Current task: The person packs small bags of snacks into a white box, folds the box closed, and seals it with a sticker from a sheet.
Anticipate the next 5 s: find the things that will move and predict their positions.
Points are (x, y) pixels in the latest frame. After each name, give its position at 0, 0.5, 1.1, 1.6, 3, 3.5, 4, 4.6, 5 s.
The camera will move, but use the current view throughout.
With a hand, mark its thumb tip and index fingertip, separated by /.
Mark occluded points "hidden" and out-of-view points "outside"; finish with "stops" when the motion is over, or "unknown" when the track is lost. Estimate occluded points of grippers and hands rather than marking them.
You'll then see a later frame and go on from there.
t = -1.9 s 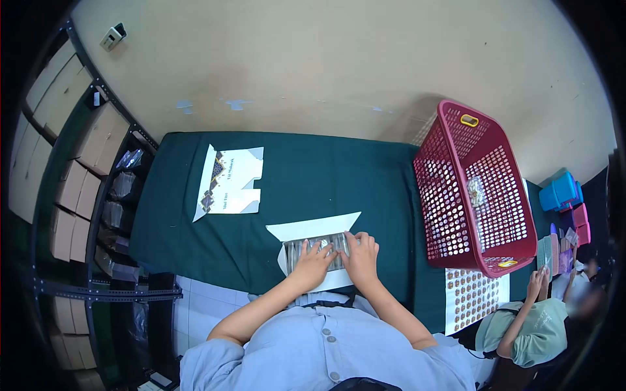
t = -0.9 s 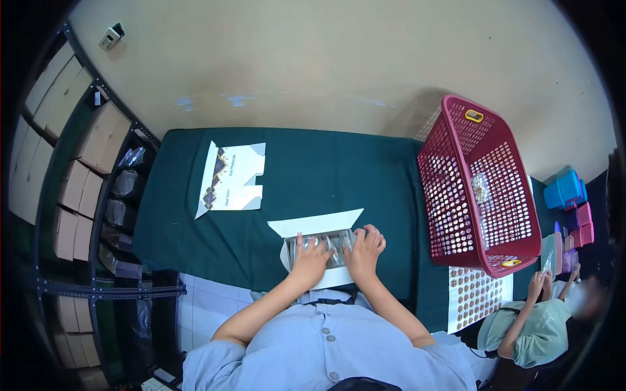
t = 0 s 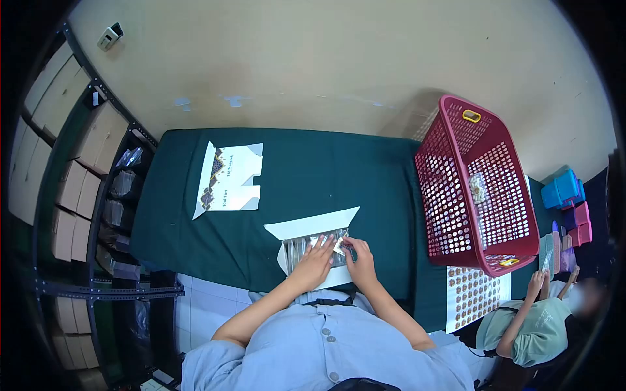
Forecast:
white cardboard gift box: (315, 251) (314, 252) (314, 253) (315, 248) (311, 235) stops
left hand: (330, 263)/(334, 241) (310, 266)/(313, 249) (281, 275)/(292, 256) (291, 278)/(298, 258) (280, 251)/(281, 249) (284, 253)/(278, 249) (285, 252)/(277, 243) (283, 250)/(280, 246) (284, 251)/(265, 240)
right hand: (347, 251)/(346, 238) (344, 258)/(318, 248) (342, 259)/(318, 251) (341, 251)/(339, 239) (338, 252)/(340, 248) (338, 248)/(350, 236) (340, 247)/(354, 230) (340, 247)/(343, 246) (340, 245)/(344, 245)

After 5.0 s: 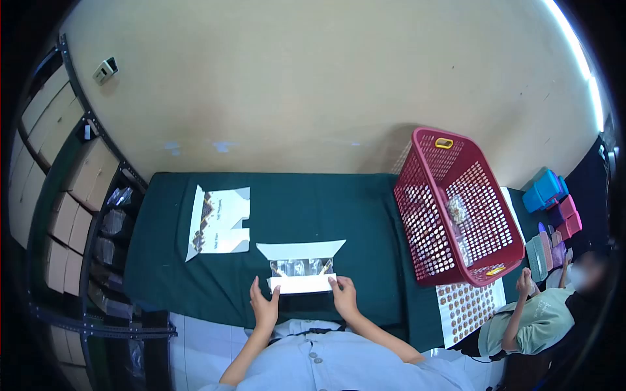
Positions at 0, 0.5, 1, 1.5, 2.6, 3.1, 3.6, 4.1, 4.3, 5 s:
white cardboard gift box: (301, 268) (302, 268) (300, 268) (301, 267) (303, 274) (303, 274) (294, 284) (306, 288) (307, 289) (287, 290)
left hand: (277, 288)/(258, 279) (276, 287)/(270, 284) (277, 288)/(270, 284) (276, 287)/(269, 283) (274, 290)/(275, 286) (266, 281)/(270, 278) (262, 262)/(265, 264) (287, 257)/(289, 258) (287, 257)/(289, 258) (284, 280)/(275, 251)
right hand: (330, 279)/(333, 279) (329, 281)/(331, 280) (331, 275)/(330, 276) (330, 275)/(332, 276) (327, 286)/(344, 266) (320, 290)/(329, 271) (305, 313)/(303, 287) (302, 263)/(301, 251) (299, 256)/(301, 252) (298, 256)/(299, 260)

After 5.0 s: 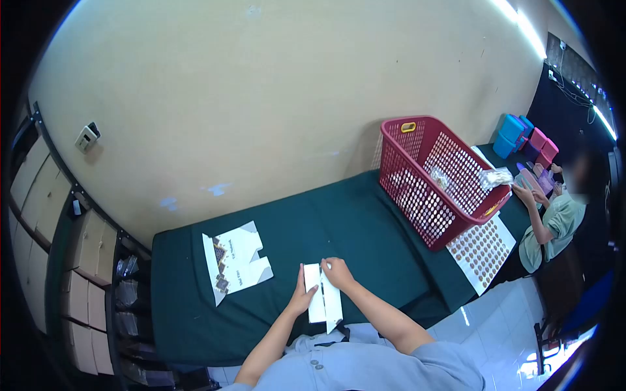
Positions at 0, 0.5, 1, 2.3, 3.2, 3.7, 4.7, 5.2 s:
white cardboard gift box: (323, 295) (323, 296) (324, 296) (325, 301) (324, 301) (324, 301) (295, 302) (292, 294)
left hand: (317, 287)/(300, 265) (315, 285)/(303, 266) (317, 288)/(306, 268) (318, 290)/(309, 270) (318, 291)/(309, 271) (319, 292)/(309, 271) (299, 307)/(286, 267) (297, 323)/(273, 287)
right hand: (322, 261)/(323, 265) (322, 262)/(324, 268) (324, 264)/(326, 270) (329, 273)/(329, 276) (330, 271)/(329, 279) (328, 273)/(333, 279) (306, 284)/(306, 279) (310, 285)/(304, 277)

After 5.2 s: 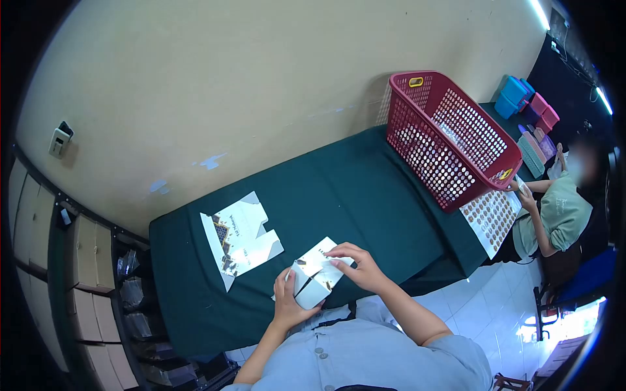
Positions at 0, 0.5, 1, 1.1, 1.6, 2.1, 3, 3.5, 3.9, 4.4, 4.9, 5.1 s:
left hand: (320, 304)/(291, 270) (321, 309)/(303, 281) (318, 308)/(296, 280) (318, 309)/(298, 281) (320, 305)/(306, 278) (316, 305)/(297, 278) (319, 305)/(304, 277) (314, 310)/(293, 283) (315, 312)/(296, 285) (317, 314)/(299, 288) (317, 312)/(301, 286) (314, 309)/(296, 282)
right hand: (334, 264)/(327, 256) (320, 288)/(322, 280) (309, 288)/(309, 281) (311, 286)/(312, 280) (316, 278)/(325, 265) (321, 288)/(320, 275) (325, 284)/(325, 281) (319, 289)/(316, 275) (319, 280)/(319, 278) (321, 283)/(323, 280) (318, 282)/(324, 282) (321, 277)/(322, 275)

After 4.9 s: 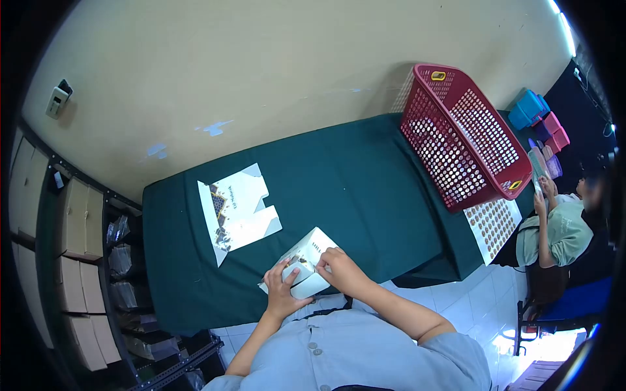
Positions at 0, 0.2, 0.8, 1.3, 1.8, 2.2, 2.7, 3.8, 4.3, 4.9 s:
white cardboard gift box: (307, 265) (305, 262) (302, 261) (300, 265) (328, 241) (309, 257) (312, 264) stops
left hand: (312, 298)/(299, 269) (309, 294)/(295, 265) (308, 288)/(289, 260) (311, 284)/(310, 248) (288, 255)/(273, 235) (307, 243)/(295, 222) (306, 238)/(303, 230) (311, 244)/(306, 232) (315, 244)/(310, 234) (304, 240)/(301, 232)
right hand: (318, 267)/(324, 268) (321, 262)/(323, 261) (315, 273)/(311, 257) (322, 284)/(316, 235) (340, 270)/(356, 224) (326, 256)/(331, 250) (311, 224)/(315, 230) (306, 232)/(312, 236) (310, 232)/(316, 237) (301, 236)/(303, 232)

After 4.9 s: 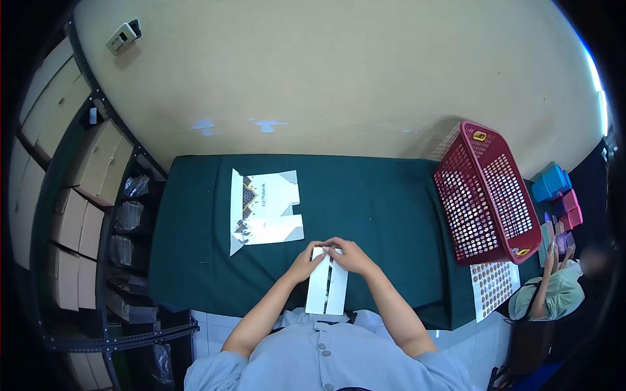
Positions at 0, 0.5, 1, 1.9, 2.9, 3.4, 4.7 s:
white cardboard gift box: (328, 281) (327, 281) (327, 283) (324, 281) (344, 260) (354, 248) (396, 259)
left hand: (324, 254)/(323, 247) (330, 250)/(327, 250) (331, 252)/(326, 253) (323, 271)/(308, 249) (339, 292)/(331, 249) (355, 283)/(345, 250) (465, 295)/(467, 282)
right hand: (326, 250)/(326, 246) (333, 251)/(338, 250) (337, 249)/(335, 255) (334, 248)/(334, 245) (347, 282)/(374, 247) (372, 259)/(385, 239) (473, 283)/(472, 281)

